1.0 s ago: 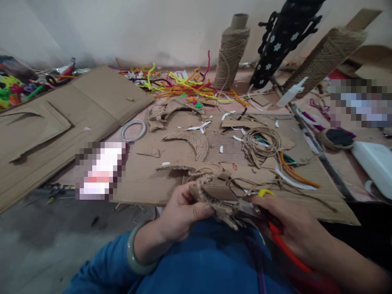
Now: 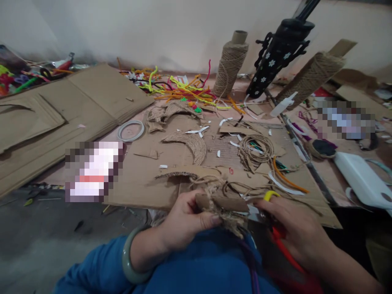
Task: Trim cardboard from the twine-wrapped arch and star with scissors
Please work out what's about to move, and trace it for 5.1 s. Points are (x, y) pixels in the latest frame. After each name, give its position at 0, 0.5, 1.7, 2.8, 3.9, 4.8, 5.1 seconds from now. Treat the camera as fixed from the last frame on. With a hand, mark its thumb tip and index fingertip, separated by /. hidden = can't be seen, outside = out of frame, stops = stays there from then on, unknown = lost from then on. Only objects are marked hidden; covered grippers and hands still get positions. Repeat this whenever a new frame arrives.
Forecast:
red and yellow handled scissors: (265, 217) (271, 228) (264, 218) (258, 214) (254, 210) (259, 210) (265, 214)
twine-wrapped cardboard arch and star: (220, 204) (225, 204) (224, 194) (219, 189) (216, 187) (215, 188) (218, 190)
left hand: (224, 218)/(224, 209) (228, 218)/(221, 209) (231, 206)/(226, 175) (229, 201)/(230, 179) (226, 194)/(225, 170) (225, 195)/(223, 171) (226, 202)/(221, 174)
right hand: (268, 217)/(254, 207) (270, 233)/(259, 218) (254, 227)/(245, 208) (251, 220)/(249, 204) (243, 215)/(239, 202) (250, 223)/(242, 206) (258, 232)/(249, 215)

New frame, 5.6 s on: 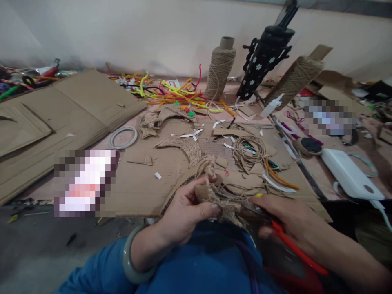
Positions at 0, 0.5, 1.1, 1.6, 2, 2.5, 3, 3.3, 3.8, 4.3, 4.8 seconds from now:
red and yellow handled scissors: (262, 216) (253, 215) (250, 215) (252, 214) (249, 215) (268, 194) (262, 184) (258, 177) stops
twine-wrapped cardboard arch and star: (214, 196) (219, 195) (217, 194) (217, 197) (218, 196) (212, 195) (206, 204) (212, 211) (203, 205) (219, 186) (211, 188)
left hand: (223, 206)/(218, 179) (221, 199)/(218, 173) (217, 198)/(212, 172) (222, 204)/(216, 177) (222, 203)/(216, 177) (212, 207)/(209, 181) (204, 216)/(198, 205) (211, 223)/(208, 216) (205, 217)/(207, 200) (197, 188)/(202, 180) (225, 207)/(214, 173)
right hand: (253, 230)/(247, 214) (241, 225)/(236, 212) (240, 222)/(235, 209) (240, 221)/(235, 208) (237, 216)/(235, 210) (259, 197)/(255, 187) unknown

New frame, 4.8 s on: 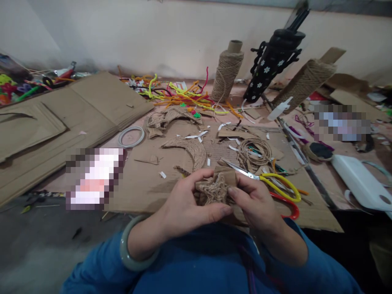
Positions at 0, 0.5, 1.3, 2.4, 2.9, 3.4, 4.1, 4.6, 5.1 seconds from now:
red and yellow handled scissors: (262, 180) (262, 180) (262, 180) (259, 182) (272, 193) (291, 210) (276, 222) (277, 224) (275, 221)
twine-wrapped cardboard arch and star: (216, 189) (213, 187) (214, 182) (210, 182) (205, 184) (203, 190) (199, 197) (198, 199) (199, 200)
left hand: (229, 208)/(219, 174) (224, 196)/(215, 189) (223, 187)/(215, 182) (209, 180)/(205, 178) (204, 184)/(198, 181) (199, 192)/(194, 183) (198, 205)/(193, 191) (197, 207)/(193, 193) (198, 211)/(196, 199)
right hand: (224, 187)/(216, 186) (223, 189)/(224, 198) (227, 185)/(227, 197) (276, 191)/(273, 183) unknown

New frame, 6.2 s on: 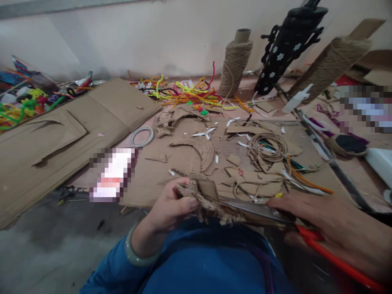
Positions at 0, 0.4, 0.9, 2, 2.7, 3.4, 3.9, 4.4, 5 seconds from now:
red and yellow handled scissors: (285, 220) (287, 223) hidden hidden (292, 215) (285, 214) (272, 227) (270, 229) (263, 220)
twine-wrapped cardboard arch and star: (206, 200) (208, 201) (209, 203) (213, 206) (215, 210) (222, 208) (221, 205) (221, 203) (222, 201)
left hand: (196, 202)/(198, 194) (199, 202)/(199, 195) (206, 211)/(205, 204) (208, 212)/(212, 205) (204, 212)/(207, 205) (212, 206)/(209, 202) (208, 205)/(209, 195) (212, 203)/(209, 195) (214, 201)/(212, 192)

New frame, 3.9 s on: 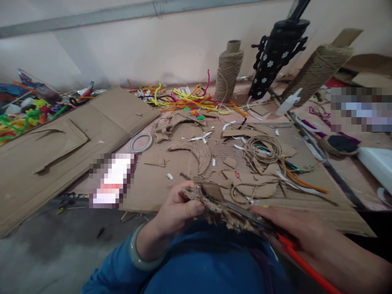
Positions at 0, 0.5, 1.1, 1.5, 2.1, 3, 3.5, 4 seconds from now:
red and yellow handled scissors: (267, 227) (265, 229) (259, 220) (257, 224) (258, 224) (250, 226) (251, 223) (275, 197)
twine-wrapped cardboard arch and star: (216, 206) (216, 204) (217, 202) (217, 202) (213, 202) (222, 207) (225, 211) (225, 210)
left hand: (203, 206)/(205, 197) (206, 204)/(205, 197) (208, 202)/(207, 194) (210, 199)/(211, 192) (200, 198)/(203, 187) (212, 204)/(210, 196) (217, 209)/(215, 201) (219, 209)/(217, 201)
right hand: (268, 227)/(246, 224) (260, 238)/(241, 230) (257, 226)/(244, 223) (251, 228)/(247, 236) (252, 231)/(240, 223) (245, 231)/(227, 222) (241, 232)/(224, 211) (250, 202)/(245, 193)

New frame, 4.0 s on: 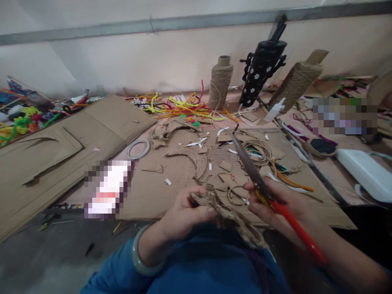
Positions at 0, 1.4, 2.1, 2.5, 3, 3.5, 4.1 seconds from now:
red and yellow handled scissors: (267, 196) (244, 172) (244, 183) (244, 183) (276, 191) (270, 203) (262, 215)
twine-wrapped cardboard arch and star: (223, 211) (222, 199) (220, 201) (221, 199) (207, 196) (208, 198) (214, 203)
left hand: (217, 210)/(215, 203) (203, 178)/(213, 188) (218, 197)/(216, 192) (217, 196)/(210, 186) (203, 193)/(199, 186) (203, 195)/(197, 189) (204, 201)/(200, 196)
right hand: (245, 202)/(240, 194) (224, 189)/(224, 179) (222, 197)/(222, 185) (222, 194)/(222, 186) (255, 197)/(248, 183) unknown

